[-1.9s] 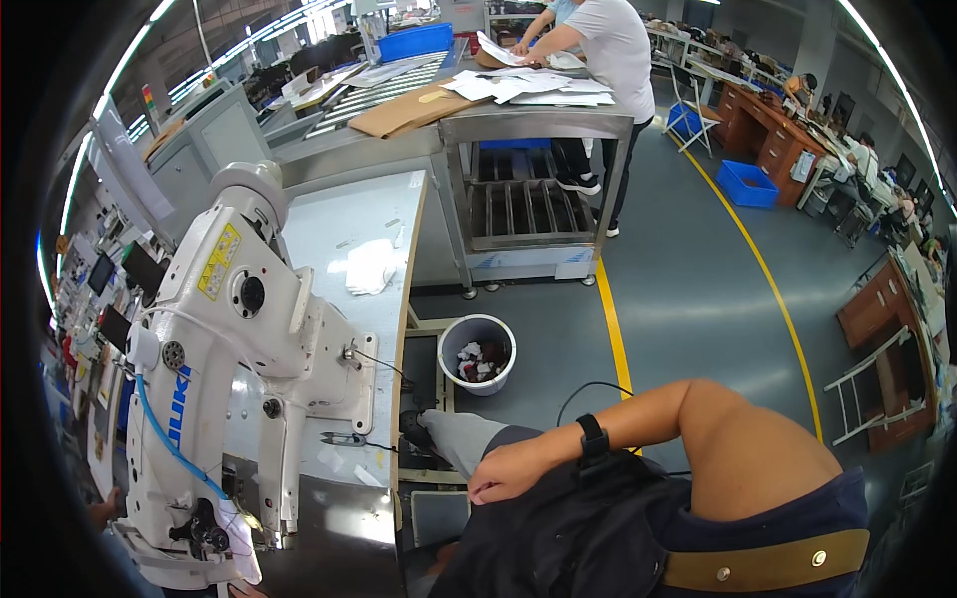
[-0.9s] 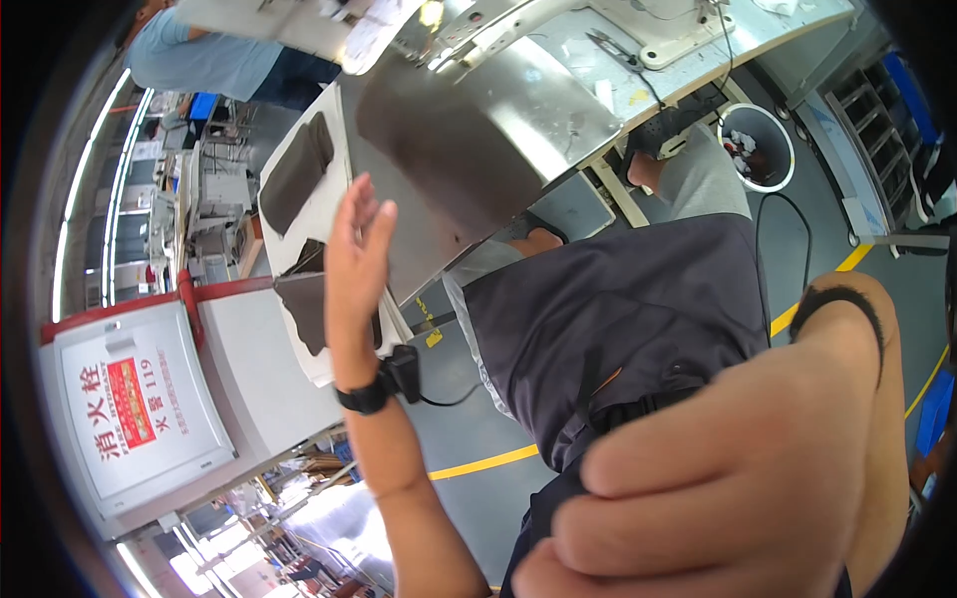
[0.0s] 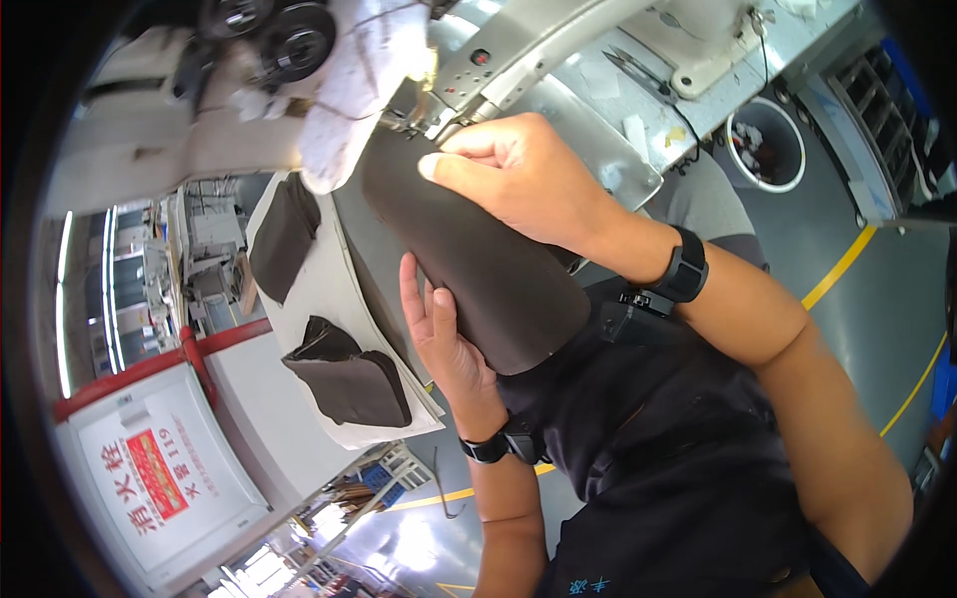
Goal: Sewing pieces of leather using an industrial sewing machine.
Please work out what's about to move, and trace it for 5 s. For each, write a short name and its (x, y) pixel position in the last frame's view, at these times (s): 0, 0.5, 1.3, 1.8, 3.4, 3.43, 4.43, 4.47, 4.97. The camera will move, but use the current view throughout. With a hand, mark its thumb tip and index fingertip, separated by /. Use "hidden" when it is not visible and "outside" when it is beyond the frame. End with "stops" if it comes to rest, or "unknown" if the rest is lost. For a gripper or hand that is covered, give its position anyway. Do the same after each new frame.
dark brown leather piece: (476, 257) (472, 260) (430, 218) (399, 178) (386, 177) (383, 175) (433, 247) (435, 247) (458, 237)
left hand: (446, 291)/(415, 258) (434, 293)/(420, 258) (423, 262)/(398, 229) (420, 235)/(388, 207) (406, 165)/(383, 149) (406, 162)/(384, 145) (419, 150)/(408, 134) (419, 150)/(408, 135) (408, 153)/(400, 142)
right hand: (432, 162)/(453, 194) (431, 168)/(449, 196) (428, 165)/(470, 190) (429, 169)/(448, 204) (407, 193)/(413, 222) (408, 191)/(413, 220) (427, 178)/(445, 211) (427, 176)/(446, 210) (437, 161)/(461, 195)

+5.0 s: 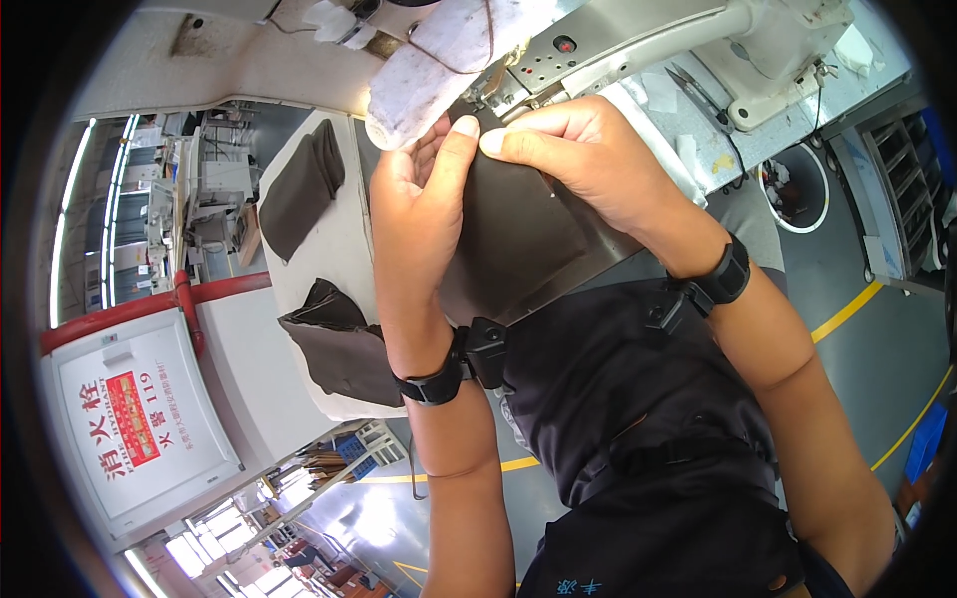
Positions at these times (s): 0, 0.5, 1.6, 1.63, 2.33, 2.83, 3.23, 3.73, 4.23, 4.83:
dark brown leather piece: (501, 221) (500, 210) (441, 195) (441, 197) (441, 181) (472, 200) (427, 229) (454, 200) stops
left hand: (462, 124)/(451, 112) (469, 138)/(444, 106) (458, 155)/(459, 130) (457, 154)/(459, 130) (462, 132)/(456, 115) (486, 149)/(464, 122) (497, 145)/(478, 111) (494, 229)/(475, 211) (386, 322)/(349, 308) (387, 327)/(373, 327)
right hand: (496, 138)/(513, 178) (517, 173)/(544, 205) (501, 146)/(482, 169) (501, 145)/(482, 170) (500, 132)/(483, 152) (548, 142)/(531, 157) (562, 177)/(552, 179) (570, 161)/(559, 167) (560, 163)/(553, 167) (554, 170)/(548, 176)

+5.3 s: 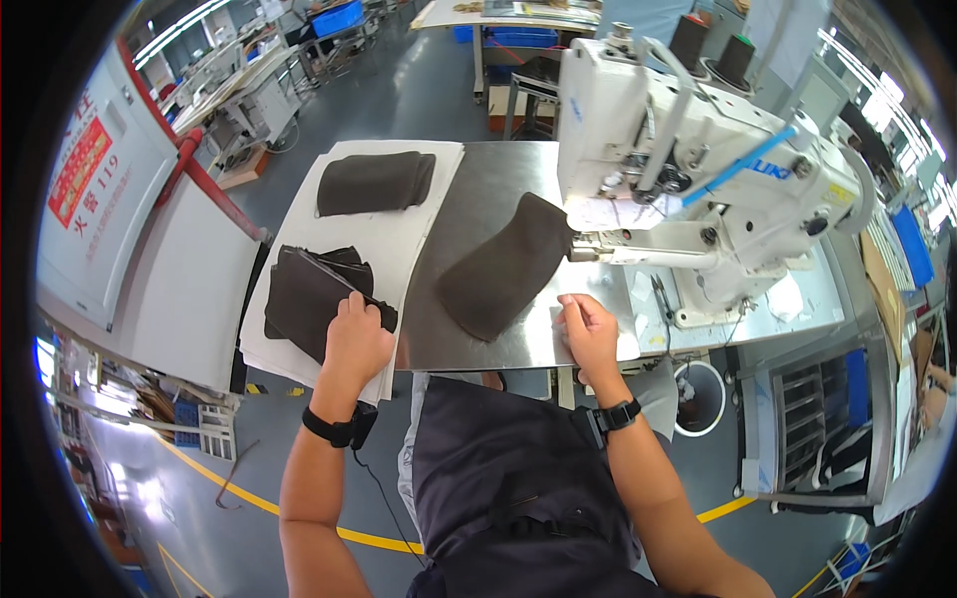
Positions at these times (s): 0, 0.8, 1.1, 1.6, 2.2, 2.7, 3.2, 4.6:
dark brown leather piece: (314, 299) (314, 293) (304, 298) (309, 297) (317, 296) (312, 295) (224, 273) (593, 372)
left hand: (380, 333)/(369, 323) (379, 337)/(373, 319) (361, 328)/(355, 317) (366, 320)/(354, 307) (346, 325)/(338, 322) (358, 327)/(347, 322) (193, 309)/(196, 283) (532, 293)/(534, 290)
right hand: (565, 300)/(558, 303) (761, 512)/(763, 517) (763, 575)/(781, 559) (746, 567)/(752, 536) (428, 382)/(407, 358) (394, 347)/(376, 319) (386, 349)/(378, 318) (653, 355)/(629, 359)

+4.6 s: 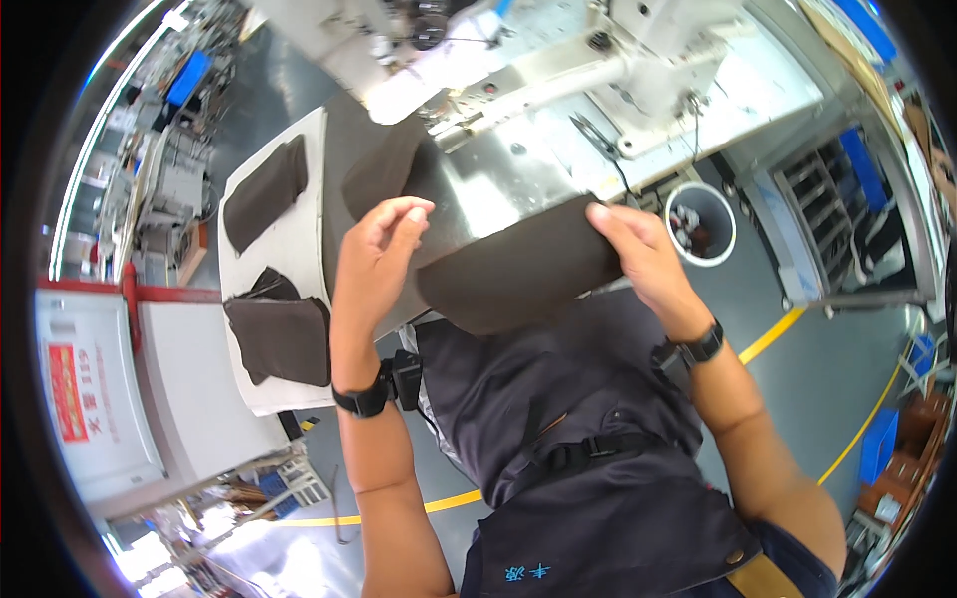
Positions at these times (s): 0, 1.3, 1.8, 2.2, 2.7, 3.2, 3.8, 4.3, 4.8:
dark brown leather piece: (520, 269) (401, 217) (403, 203) (402, 204) (406, 202) (403, 203) (409, 207) (407, 207) (423, 208)
left hand: (420, 216)/(426, 210) (415, 150)/(415, 153) (408, 143)/(412, 142) (409, 143)/(412, 138) (406, 137)/(413, 135) (408, 139)/(412, 139) (402, 129)/(408, 134) (400, 127)/(401, 124) (416, 165)/(403, 125)
right hand: (596, 212)/(573, 227) (438, 168)/(430, 184) (437, 158)/(429, 166) (441, 154)/(444, 179) (443, 150)/(452, 181) (440, 149)/(440, 174) (437, 153)/(447, 179) (434, 162)/(435, 168) (447, 168)/(442, 178)

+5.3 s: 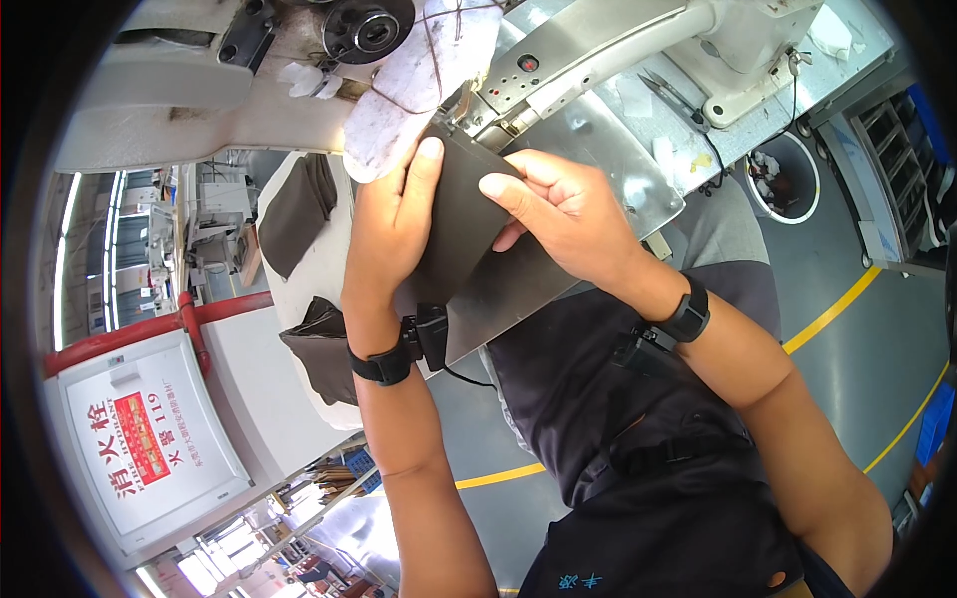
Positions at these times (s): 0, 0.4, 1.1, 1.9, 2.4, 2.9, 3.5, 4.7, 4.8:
dark brown leather piece: hidden hidden hidden hidden (364, 208) (364, 208) (366, 215) (371, 257) (343, 287)
dark brown leather piece: (456, 217) (436, 207) (425, 221) (442, 270) (509, 282) (531, 275) (501, 224) stops
black thread snips: (673, 99) (673, 99) (673, 99) (673, 99) (673, 99) (673, 99) (673, 99) (667, 129) (551, 234)
left hand: (433, 145)/(431, 122) (421, 134)/(431, 130) (429, 149)/(438, 121) (449, 147)/(461, 135) (445, 148)/(453, 139) (438, 140)/(439, 115) (449, 193)/(436, 143) (315, 176)/(320, 187) (261, 244)/(277, 247)
right hand: (491, 181)/(474, 187) (468, 175)/(462, 202) (436, 183)/(431, 211) (447, 174)/(454, 214) (463, 170)/(478, 205) (478, 178)/(512, 205) (587, 142)/(580, 136) (665, 140)/(644, 102) (552, 243)/(536, 188)

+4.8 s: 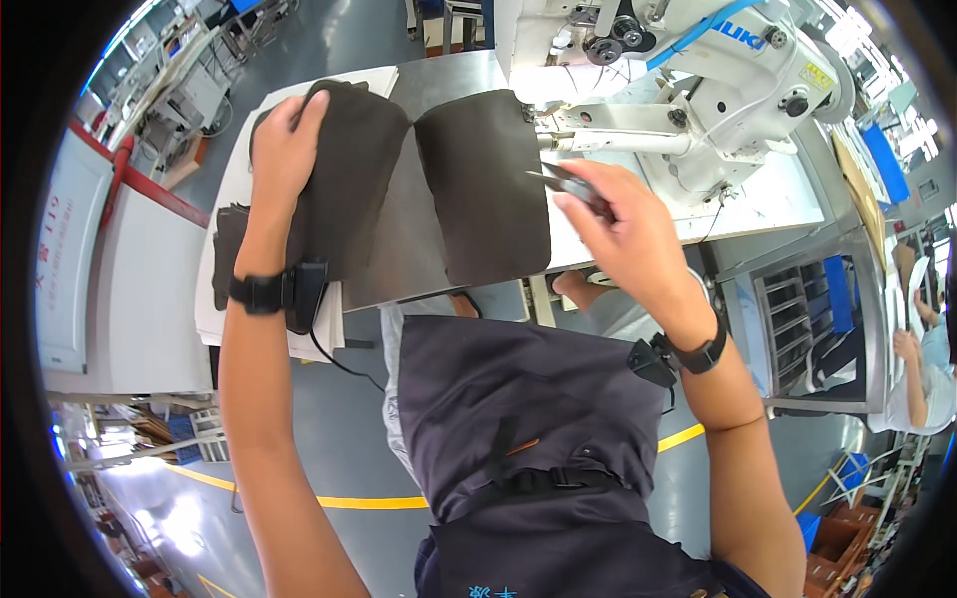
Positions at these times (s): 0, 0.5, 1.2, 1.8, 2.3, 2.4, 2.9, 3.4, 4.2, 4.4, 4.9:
dark brown leather piece: (347, 176) (330, 193) (346, 207) (290, 69) (315, 127) (318, 123) (310, 114) (320, 116) stops
dark brown leather piece: (486, 187) (486, 187) (486, 187) (486, 187) (486, 187) (486, 187) (486, 187) (502, 193) (515, 195) (514, 196) (508, 172)
black thread snips: (574, 188) (404, 123) (413, 126) (671, 261) (662, 260) (659, 251) (609, 176) (627, 174) stops
left hand: (320, 94)/(316, 111) (271, 139)/(281, 143) (282, 162)/(290, 157) outside (340, 88)/(326, 66) (347, 93)/(331, 69) (345, 138)/(326, 99) (451, 202)/(421, 169) (456, 206)/(434, 183) (452, 202)/(434, 182) (449, 173)/(432, 157)
right hand: (569, 196)/(571, 165) (425, 139)/(437, 128) (422, 147)/(441, 137) (665, 268)/(668, 259) (657, 264)/(663, 253) (652, 258)/(659, 246) (617, 194)/(622, 184) (542, 162)/(522, 174) (522, 145)/(528, 172) (519, 142)/(523, 167) (517, 143)/(520, 165)

